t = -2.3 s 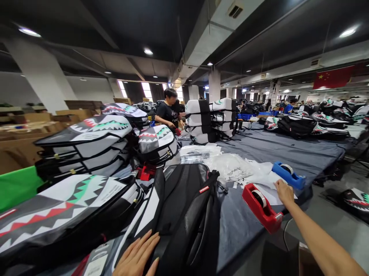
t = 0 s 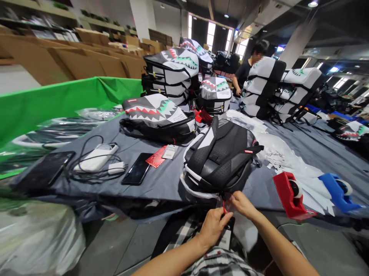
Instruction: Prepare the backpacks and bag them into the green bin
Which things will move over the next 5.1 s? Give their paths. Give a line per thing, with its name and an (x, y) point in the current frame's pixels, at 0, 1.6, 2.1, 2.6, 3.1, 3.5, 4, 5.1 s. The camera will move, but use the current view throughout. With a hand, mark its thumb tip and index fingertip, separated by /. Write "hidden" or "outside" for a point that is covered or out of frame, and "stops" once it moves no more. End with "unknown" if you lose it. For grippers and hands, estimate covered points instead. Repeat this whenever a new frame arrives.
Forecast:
thin white wrapping sheet: (243, 226) (233, 204) (219, 201) (244, 206) (247, 208) (246, 207) (229, 202) (234, 211)
black and red hang tags: (225, 234) hidden hidden hidden hidden hidden hidden (222, 226)
right hand: (224, 197)/(232, 208) (230, 191)/(232, 198) (221, 202)/(218, 199) (230, 210)/(223, 204) (226, 197)/(223, 201) (223, 204)/(221, 202) (226, 195)/(225, 202) (303, 203)/(305, 211)

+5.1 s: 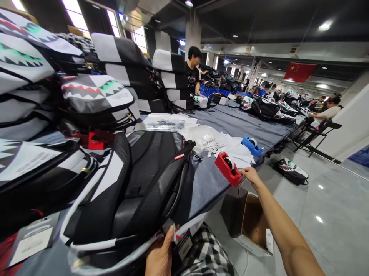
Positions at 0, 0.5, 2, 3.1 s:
thin white wrapping sheet: (187, 227) (185, 229) (174, 232) (164, 235)
left hand: (172, 227)/(172, 226) (173, 226)/(171, 224) (170, 225)/(169, 221) (140, 250)/(143, 244)
right hand: (237, 169)/(240, 174) (224, 183)/(230, 192) (174, 222)/(180, 229) (163, 237)/(157, 243)

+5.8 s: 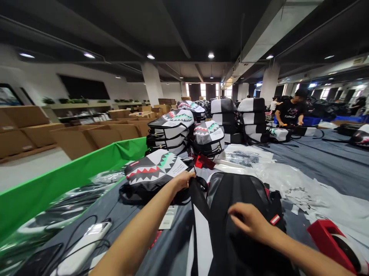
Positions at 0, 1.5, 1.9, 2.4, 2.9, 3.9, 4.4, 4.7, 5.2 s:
black and white backpack: (234, 226) (227, 220) (230, 230) (237, 224) (233, 213) (230, 213) (229, 227) (231, 256) (231, 247)
right hand: (232, 217)/(227, 215) (205, 184)/(203, 182) (216, 213)/(217, 202) (271, 186)/(274, 193) (264, 191)/(268, 191) (231, 189)/(235, 176) (234, 196)/(239, 185) (239, 209)/(239, 197) (233, 194)/(237, 190)

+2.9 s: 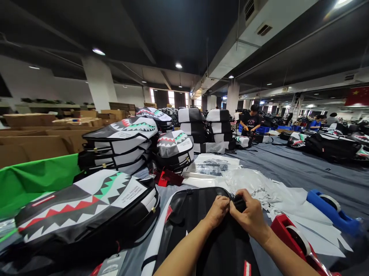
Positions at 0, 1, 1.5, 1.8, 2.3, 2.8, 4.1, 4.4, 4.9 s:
black and white backpack: (202, 238) (203, 235) (201, 252) outside outside (198, 263) (191, 236) (190, 249) (190, 252)
right hand: (231, 202)/(235, 201) (201, 205)/(205, 189) (205, 213)/(209, 199) (211, 227)/(210, 213) (204, 210)/(208, 204) (217, 199)/(213, 191) (169, 200)/(171, 196) (177, 246)/(176, 238) (189, 238)/(194, 242)

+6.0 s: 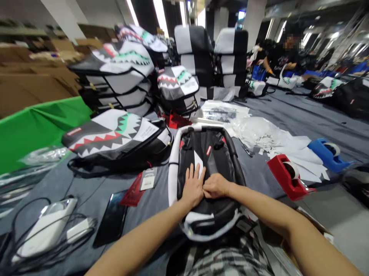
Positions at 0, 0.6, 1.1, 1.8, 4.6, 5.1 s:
black and white backpack: (206, 178) (206, 187) (209, 184) stops
clear plastic bag: (218, 115) (218, 115) (218, 119) hidden (214, 172) (213, 182)
left hand: (203, 183)/(203, 169) (208, 160)/(206, 148) (208, 163)/(206, 149) (208, 160)/(206, 148) (166, 188)/(169, 193) unknown
right hand: (202, 193)/(207, 193) (209, 157)/(206, 150) (218, 130)/(219, 131) unknown

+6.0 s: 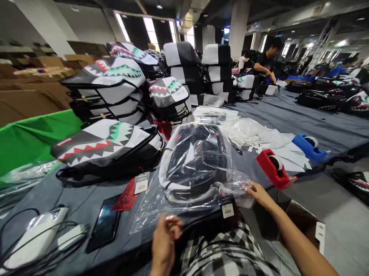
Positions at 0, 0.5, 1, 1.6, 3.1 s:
thin white wrapping sheet: (236, 195) (229, 194) (230, 197) hidden hidden
clear plastic bag: (191, 172) (192, 173) (192, 173) (192, 173) (202, 160)
black and red hang tags: (228, 209) (232, 219) (236, 220) (243, 209) hidden
left hand: (166, 211)/(174, 217) (226, 208)/(221, 211) (232, 213)/(232, 212) (233, 212)/(237, 204) (238, 153)/(237, 150)
right hand: (242, 187)/(241, 188) (238, 209)/(241, 213) (241, 216)/(234, 222) (246, 210)/(247, 210) (246, 174)/(239, 171)

